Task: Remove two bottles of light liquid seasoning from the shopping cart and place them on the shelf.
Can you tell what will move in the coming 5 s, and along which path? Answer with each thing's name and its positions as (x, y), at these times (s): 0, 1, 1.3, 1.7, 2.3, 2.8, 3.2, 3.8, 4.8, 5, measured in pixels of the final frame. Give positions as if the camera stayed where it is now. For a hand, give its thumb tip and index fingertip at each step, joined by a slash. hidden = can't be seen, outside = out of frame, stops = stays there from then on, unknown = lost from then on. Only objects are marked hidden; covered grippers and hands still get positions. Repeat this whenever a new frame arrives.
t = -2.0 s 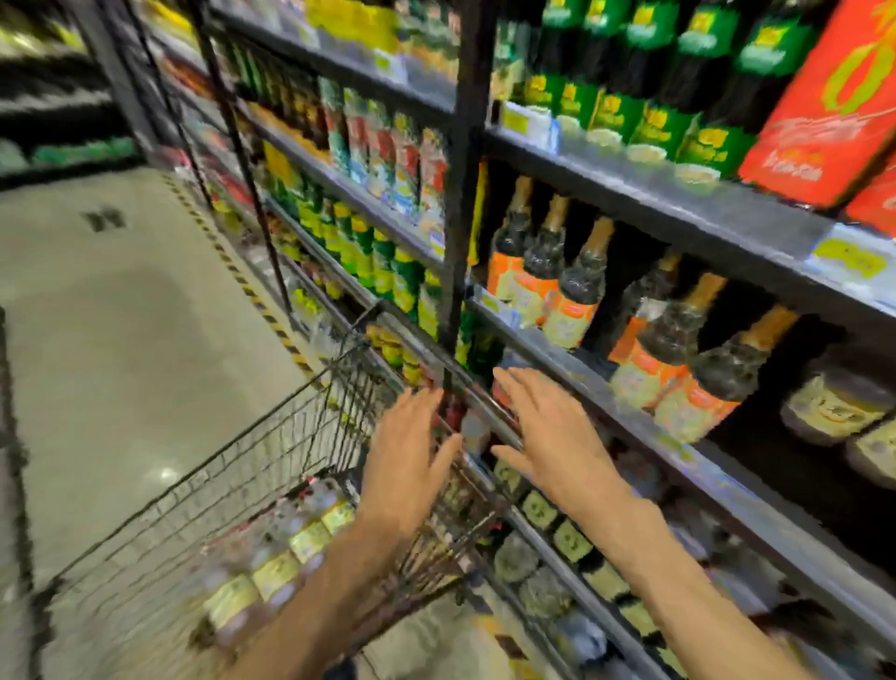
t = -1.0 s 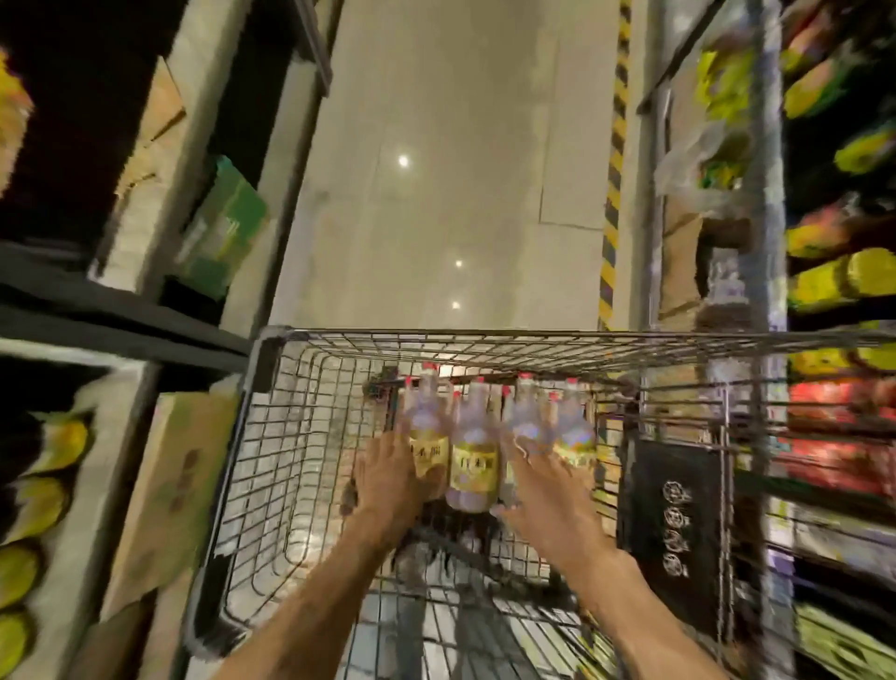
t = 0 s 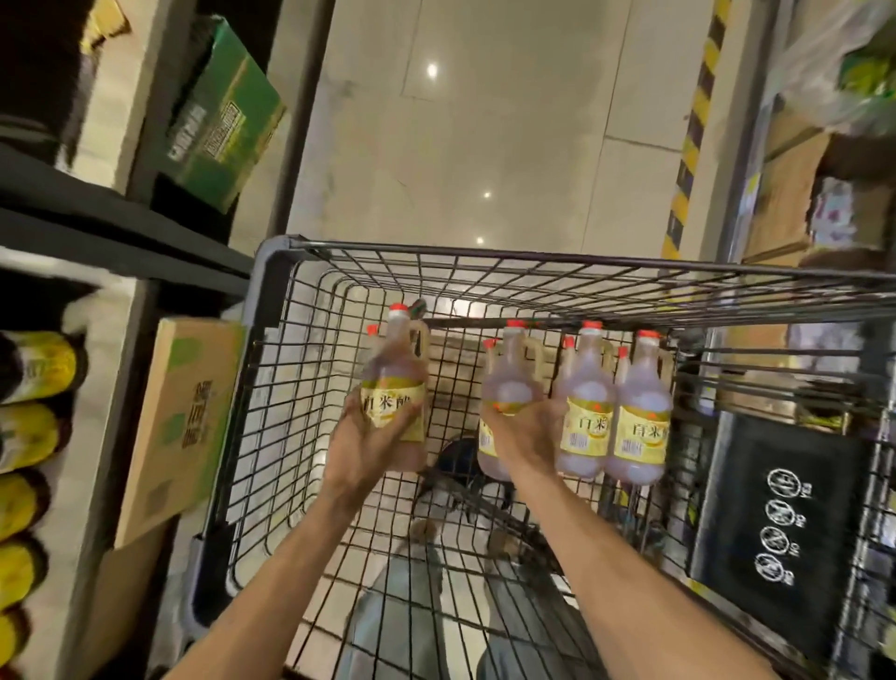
pale vinegar jug with yellow label: (395, 395) (834, 662) hidden hidden hidden hidden hidden hidden hidden hidden
pale vinegar jug with yellow label: (510, 405) outside hidden hidden hidden hidden hidden hidden hidden hidden
left hand: (421, 403)/(382, 388) outside unknown
right hand: (479, 404)/(513, 386) outside unknown

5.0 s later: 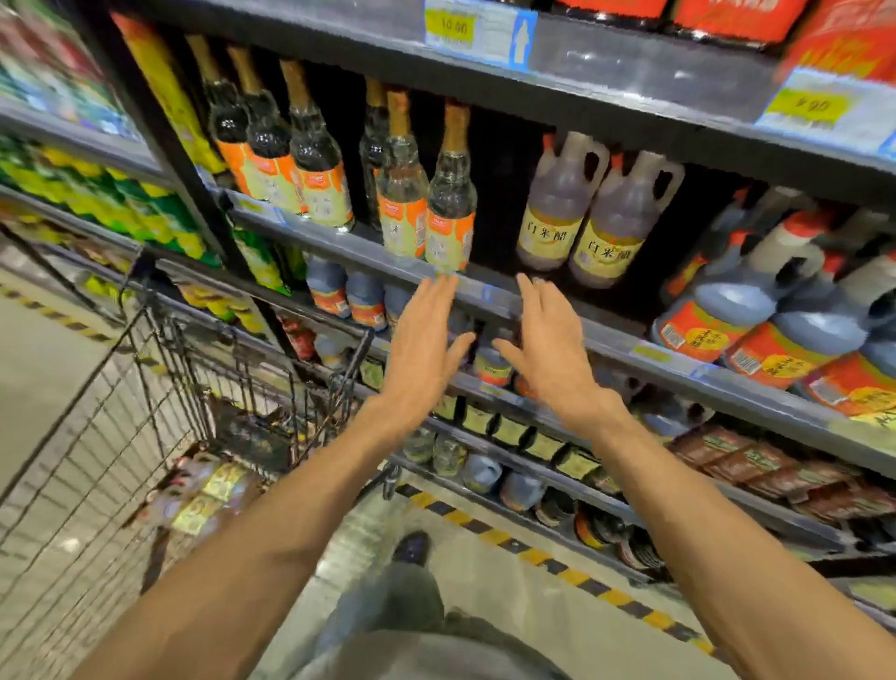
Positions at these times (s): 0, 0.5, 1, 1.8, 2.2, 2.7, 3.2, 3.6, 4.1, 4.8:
pale vinegar jug with yellow label: (188, 513) (188, 513) (188, 513) (187, 513) (153, 548) (137, 566) (77, 530) (30, 434) (236, 353) (535, 309)
pale vinegar jug with yellow label: (220, 481) (220, 481) (220, 481) (220, 481) (216, 481) (213, 484) (160, 469) (140, 388) (322, 341) (620, 350)
left hand: (470, 332)/(451, 277) (207, 465)/(158, 435) (110, 503)/(69, 500) (195, 492)/(180, 527) (163, 528)/(140, 550) (140, 540)/(126, 579) (105, 512)/(67, 529) (71, 431)/(25, 430) (271, 382)/(222, 333) (560, 316)/(530, 275)
right hand: (497, 341)/(528, 278) (257, 422)/(229, 360) (148, 479)/(117, 443) (199, 496)/(189, 469) (194, 490)/(212, 463) (184, 506)/(212, 468) (125, 494)/(159, 455) (95, 417)/(147, 363) (289, 367)/(332, 317) (586, 351)/(644, 321)

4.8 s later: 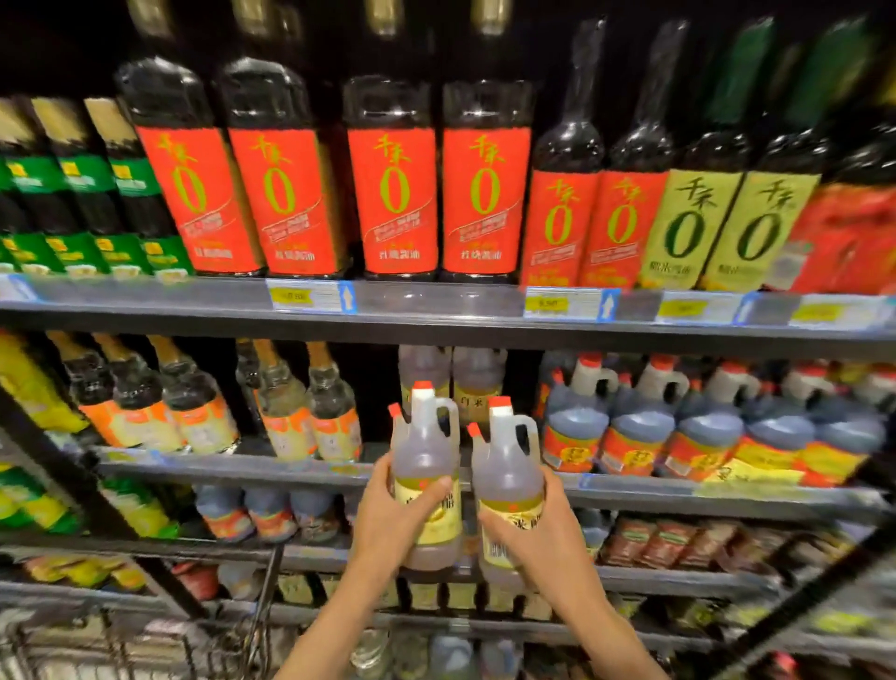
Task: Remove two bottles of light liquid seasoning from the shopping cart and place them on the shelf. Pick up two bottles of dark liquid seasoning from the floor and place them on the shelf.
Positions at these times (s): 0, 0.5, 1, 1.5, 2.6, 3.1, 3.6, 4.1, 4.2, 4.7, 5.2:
pale vinegar jug with yellow label: (426, 484) (421, 404) (419, 412) (413, 409) (414, 410) (410, 411) (416, 415) hidden hidden hidden hidden
pale vinegar jug with yellow label: (508, 498) (505, 453) (486, 407) (477, 414) (478, 416) (471, 414) (476, 417) hidden hidden hidden hidden
left hand: (449, 483)/(415, 451) (444, 415)/(414, 386) (435, 431)/(408, 411) (430, 433)/(402, 397) (428, 444)/(406, 422) (426, 447)/(405, 418) (527, 581)/(509, 506) outside outside unknown
right hand: (479, 511)/(518, 463) (477, 456)/(522, 416) (459, 413)/(506, 396) (449, 440)/(493, 418) (459, 455)/(493, 426) (456, 459)/(485, 412) (578, 608)/(604, 538) outside outside unknown

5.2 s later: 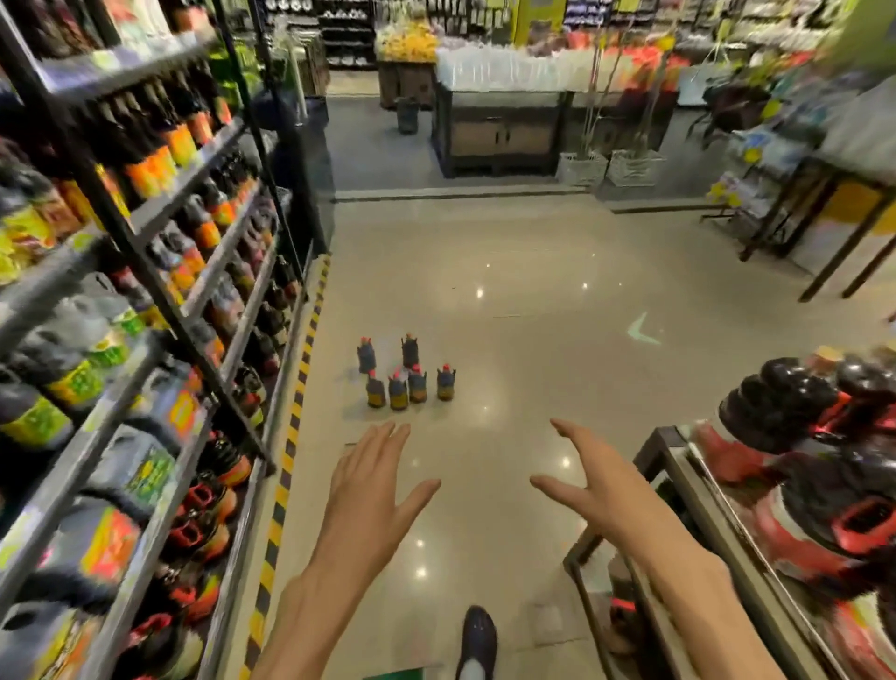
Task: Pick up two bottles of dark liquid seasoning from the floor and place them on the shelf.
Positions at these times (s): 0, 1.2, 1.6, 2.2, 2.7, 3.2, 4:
left hand: (435, 474)/(402, 419) (474, 173)/(455, 171) (428, 153)/(408, 157) (359, 160)/(341, 177) (382, 226)/(387, 240) (398, 324)/(417, 336) (396, 336)/(408, 344)
right hand: (533, 475)/(553, 413) (502, 180)/(505, 166) (450, 153)/(443, 144) (359, 161)/(339, 160) (352, 219)/(339, 229) (373, 313)/(361, 323) (370, 340)/(363, 352)

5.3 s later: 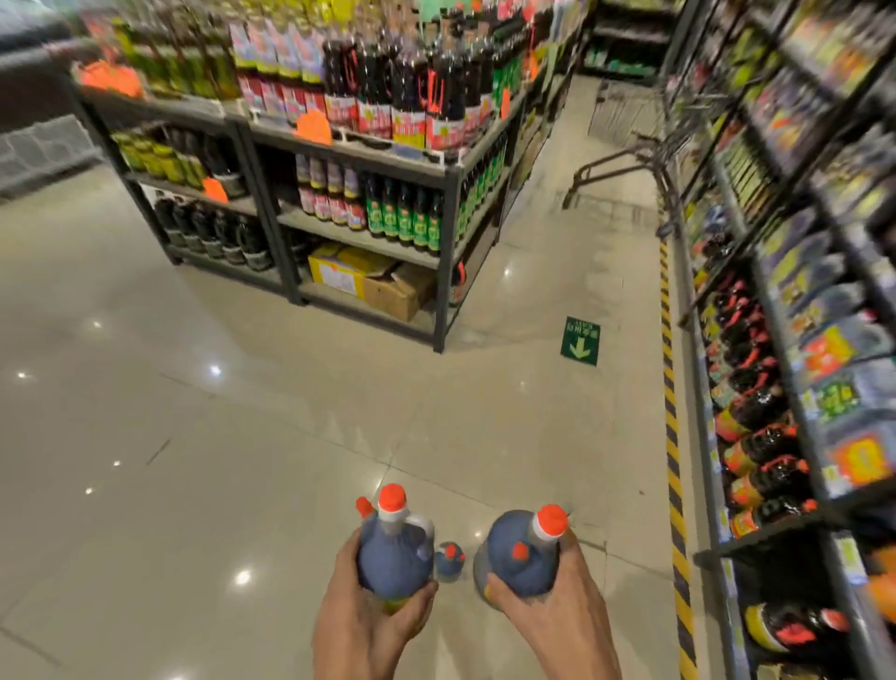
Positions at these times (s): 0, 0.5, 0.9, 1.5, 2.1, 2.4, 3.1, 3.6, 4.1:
dark soy sauce jug with red cap: (395, 555) (238, 322) (292, 124) (489, 36) (645, 7) (710, 11) (846, 3) outside outside
dark soy sauce jug with red cap: hidden (445, 334) (437, 130) (565, 65) (697, 31) (759, 37) (882, 32) outside outside
left hand: (437, 597)/(384, 522) (320, 363)/(236, 271) (341, 158)/(270, 95) (517, 63)/(480, 30) (657, 34)/(644, 11) (722, 34)/(707, 16) (851, 27)/(846, 14) outside outside

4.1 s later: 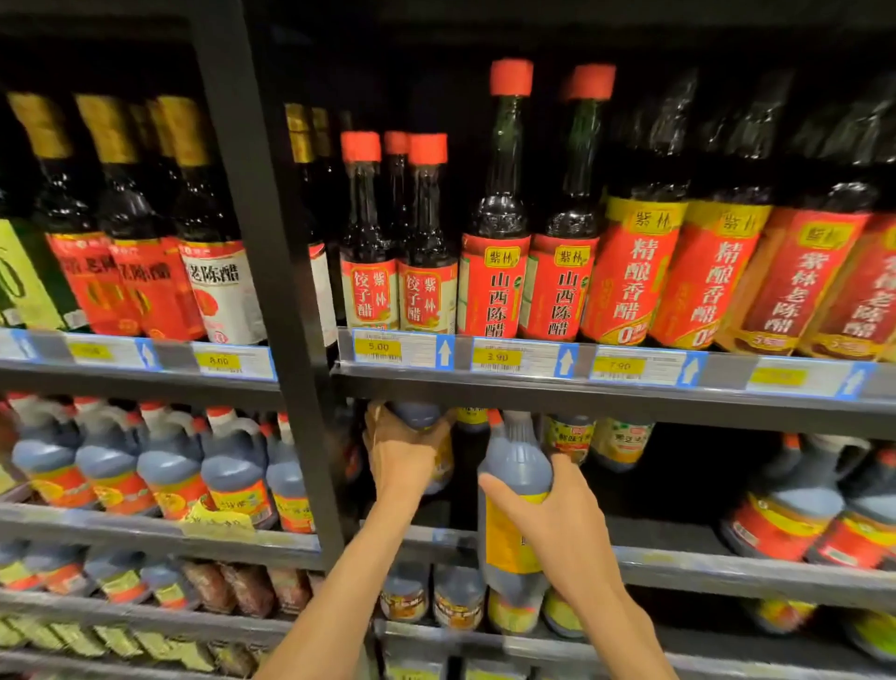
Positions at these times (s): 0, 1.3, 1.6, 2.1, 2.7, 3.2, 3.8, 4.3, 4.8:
dark soy sauce jug with red cap: (423, 442) (408, 426) (406, 428) (408, 427) (409, 427) (407, 435) (502, 502) hidden hidden
dark soy sauce jug with red cap: (514, 505) (479, 430) (478, 425) (475, 419) (476, 419) (471, 432) (471, 432) hidden hidden
left hand: (447, 418)/(398, 405) (431, 452)/(386, 417) (430, 451)/(382, 418) (405, 452)/(380, 429) (411, 457)/(386, 432) (426, 471)/(405, 469) outside/(843, 672) unknown
right hand: (483, 477)/(527, 477) (455, 470)/(501, 432) (451, 468)/(502, 436) (453, 464)/(505, 427) (455, 465)/(505, 432) (502, 511)/(541, 486) outside unknown

